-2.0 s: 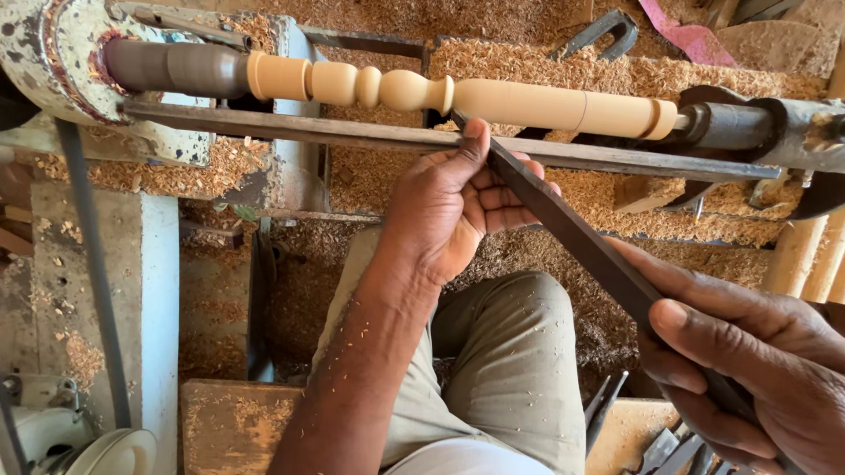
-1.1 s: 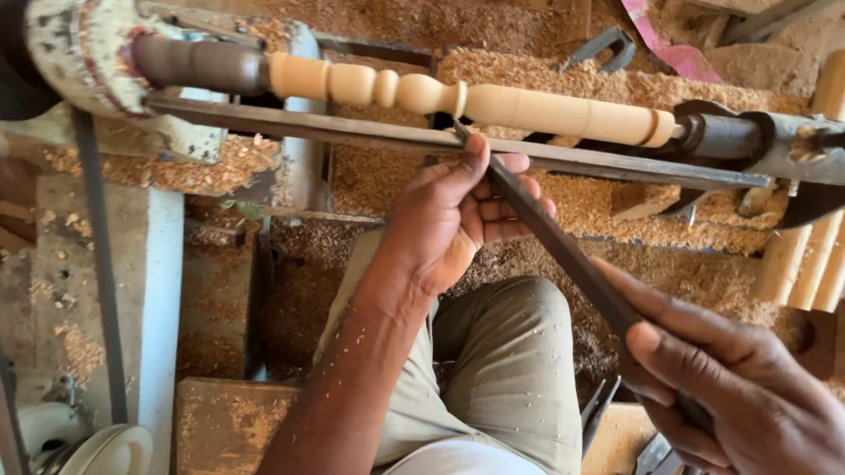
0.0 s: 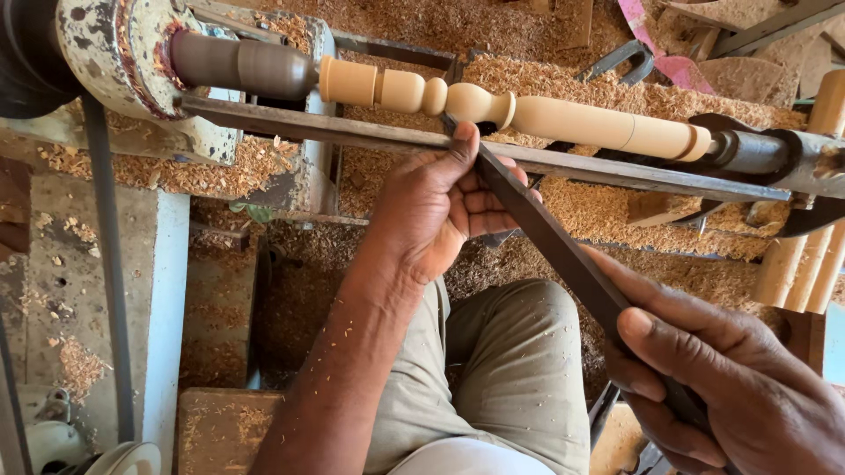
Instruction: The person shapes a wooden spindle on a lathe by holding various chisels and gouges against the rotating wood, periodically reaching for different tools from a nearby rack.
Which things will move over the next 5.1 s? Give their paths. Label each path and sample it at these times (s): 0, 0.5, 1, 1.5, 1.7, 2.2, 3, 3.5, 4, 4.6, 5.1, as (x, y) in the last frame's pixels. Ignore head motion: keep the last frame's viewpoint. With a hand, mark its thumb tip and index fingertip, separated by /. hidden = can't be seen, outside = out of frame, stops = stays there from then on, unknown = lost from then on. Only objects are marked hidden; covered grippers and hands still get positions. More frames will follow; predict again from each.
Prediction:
dark flat skew chisel: (570, 270) (560, 273) (428, 342) (378, 362) (374, 363) (367, 359) (367, 364) (453, 360) (511, 356) (569, 239) (529, 262)
left hand: (460, 128)/(499, 166) (455, 134)/(493, 171) (418, 142)/(449, 160) (430, 134)/(455, 162) (430, 136)/(453, 162) (426, 137)/(451, 166) (425, 138)/(451, 167) (440, 136)/(450, 146) (441, 138)/(463, 161) (445, 130)/(467, 160) (450, 142)/(460, 170)
right hand: (640, 329)/(602, 278) (624, 335)/(594, 283) (406, 418)/(434, 305) (307, 420)/(370, 289) (295, 416)/(355, 285) (283, 408)/(357, 273) (296, 405)/(367, 284) (412, 398)/(431, 286) (510, 400)/(500, 301) (601, 317)/(613, 240) (547, 336)/(563, 273)

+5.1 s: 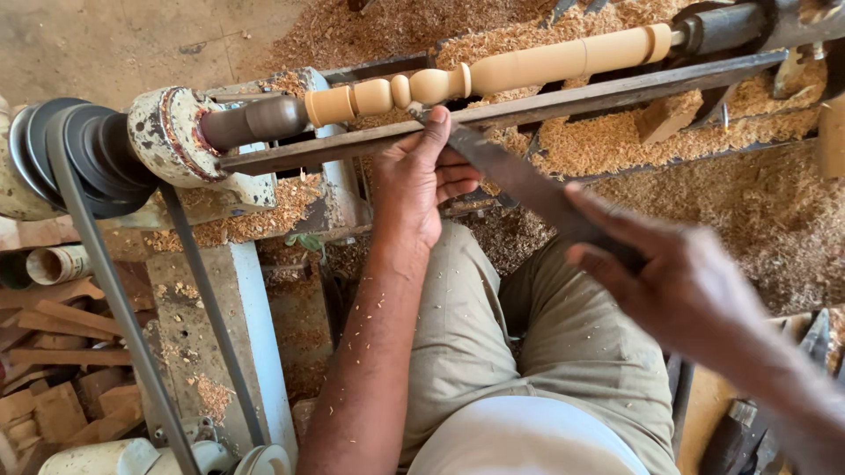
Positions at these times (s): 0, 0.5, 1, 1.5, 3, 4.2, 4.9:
dark flat skew chisel: (539, 195) (488, 265) (646, 324) (674, 434) hidden (546, 466) (546, 466)
long flat steel gouge with narrow tip: (763, 423) (763, 423) (763, 423) (763, 423) (597, 389) (436, 310) (437, 304)
left hand: (439, 115)/(458, 138) (429, 132)/(443, 154) (683, 192)/(649, 162) unknown
right hand: (573, 254)/(574, 197) (502, 326)/(519, 256) (666, 381)/(646, 403) (640, 457)/(638, 458) (584, 331)/(595, 261) (419, 256)/(457, 187) (421, 254)/(457, 184)

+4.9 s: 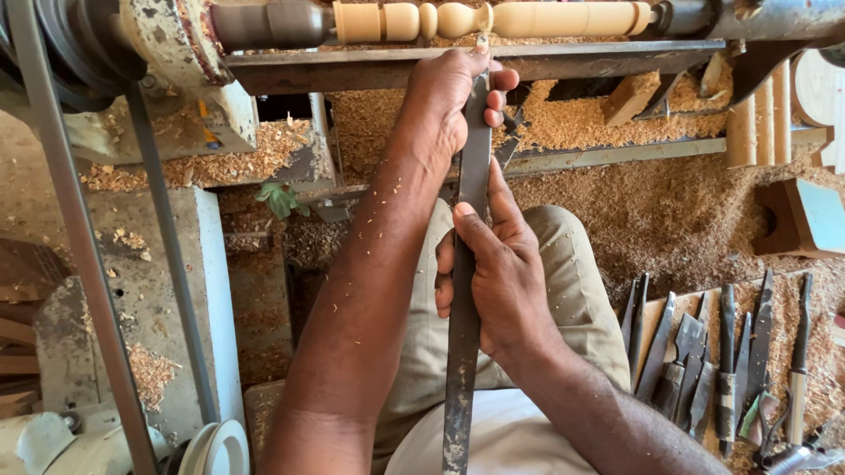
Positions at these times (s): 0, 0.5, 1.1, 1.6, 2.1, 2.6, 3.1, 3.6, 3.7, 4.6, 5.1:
long flat steel gouge with narrow tip: (466, 264) (467, 266) (497, 257) (459, 268) (465, 263) (514, 248) (496, 259) (467, 266) (478, 265) (554, 232) (577, 197)
right hand: (464, 209)/(487, 153) (461, 206)/(485, 155) (475, 202)/(494, 146) (450, 210)/(476, 154) (451, 207)/(478, 153) (487, 196)/(495, 145) (479, 201)/(493, 147) (458, 207)/(477, 148) (462, 203)/(480, 146) (538, 188)/(528, 138) (566, 171)/(541, 124)

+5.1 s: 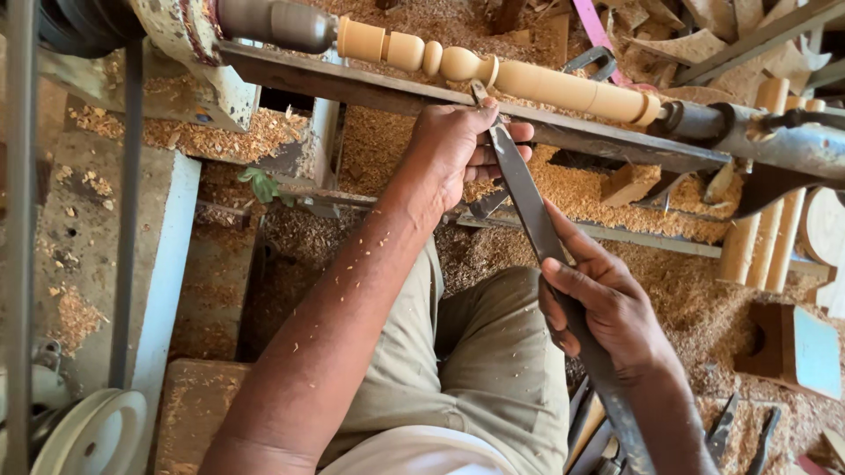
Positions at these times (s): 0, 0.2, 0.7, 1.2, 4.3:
long flat steel gouge with narrow tip: (561, 284) (572, 262) (551, 248) (564, 237) outside
left hand: (490, 100)/(509, 118) (485, 98)/(506, 114) (488, 97)/(504, 117) (490, 100)/(503, 114) (547, 306)/(519, 299)
right hand: (547, 264)/(540, 205) (564, 255)/(548, 198) (553, 262)/(545, 201) (569, 254)/(550, 197) outside

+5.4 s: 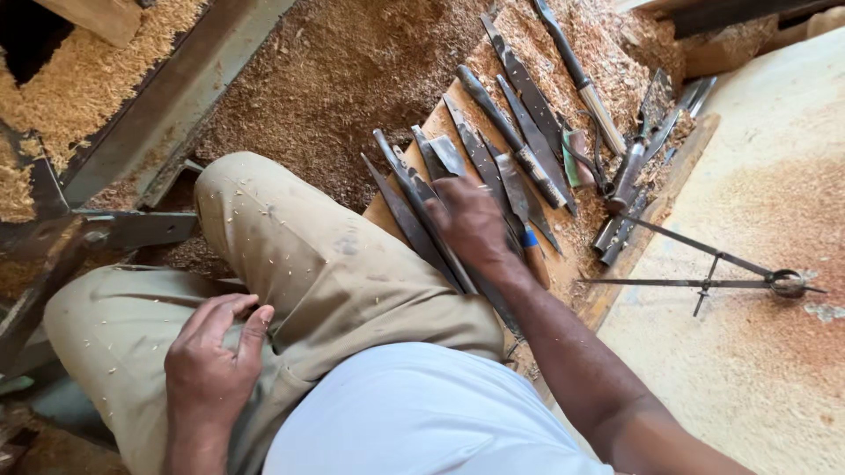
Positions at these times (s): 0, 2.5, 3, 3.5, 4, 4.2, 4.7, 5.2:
dark flat chisel with tapered point: (407, 219) (407, 219) (435, 204) (486, 176) (56, 400) (9, 471) (342, 241) (428, 271)
wide-bladed chisel with dark wooden handle: (465, 189) (499, 232) stops
right hand: (431, 202)/(437, 186) (444, 250)/(448, 230) (433, 210)/(441, 194) (423, 203)/(419, 172) (317, 328)/(326, 300) (209, 439)/(140, 376) (397, 280)/(428, 301) (495, 271)/(501, 267)

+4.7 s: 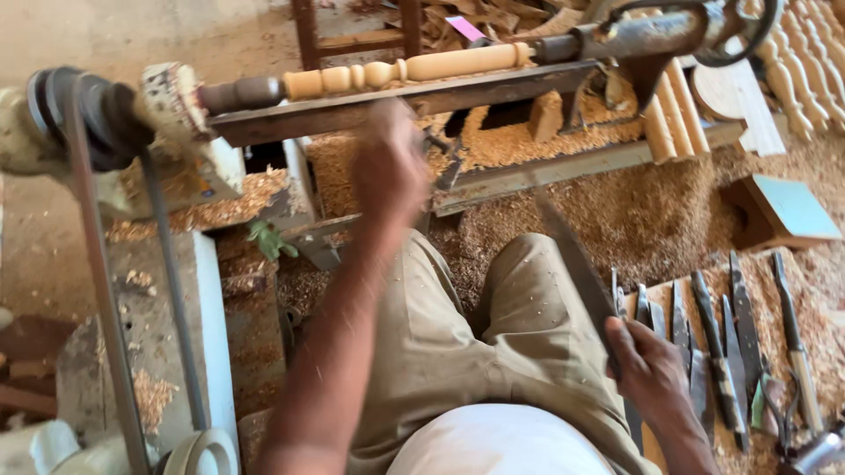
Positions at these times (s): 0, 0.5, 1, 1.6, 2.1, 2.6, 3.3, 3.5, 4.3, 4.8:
dark flat skew chisel: (667, 356) (667, 356) (667, 356) (667, 356) (667, 356) (670, 346) (673, 332) (616, 260) (538, 275) (619, 393)
dark flat chisel with tapered point: (584, 280) (601, 338) stops
wide-bladed chisel with dark wooden handle: (675, 363) (675, 363) (675, 378) (675, 395) (637, 379) hidden hidden hidden hidden (647, 397)
left hand: (402, 125)/(407, 119) (381, 93)/(389, 81) (427, 99)/(419, 90) (467, 220)/(462, 214) (473, 291)/(469, 286) (494, 334)/(487, 326) (633, 340)/(621, 289) (618, 234)/(623, 225) (524, 187)/(537, 193) (552, 304)/(547, 296)
right hand: (612, 325)/(610, 358) (606, 408)/(607, 413) (601, 429)/(612, 448) (651, 406)/(650, 409) (626, 367)/(631, 365) (619, 302)/(640, 290) (663, 284)/(668, 288) (614, 247)/(619, 220) (575, 293)/(562, 321) (642, 430)/(642, 436)

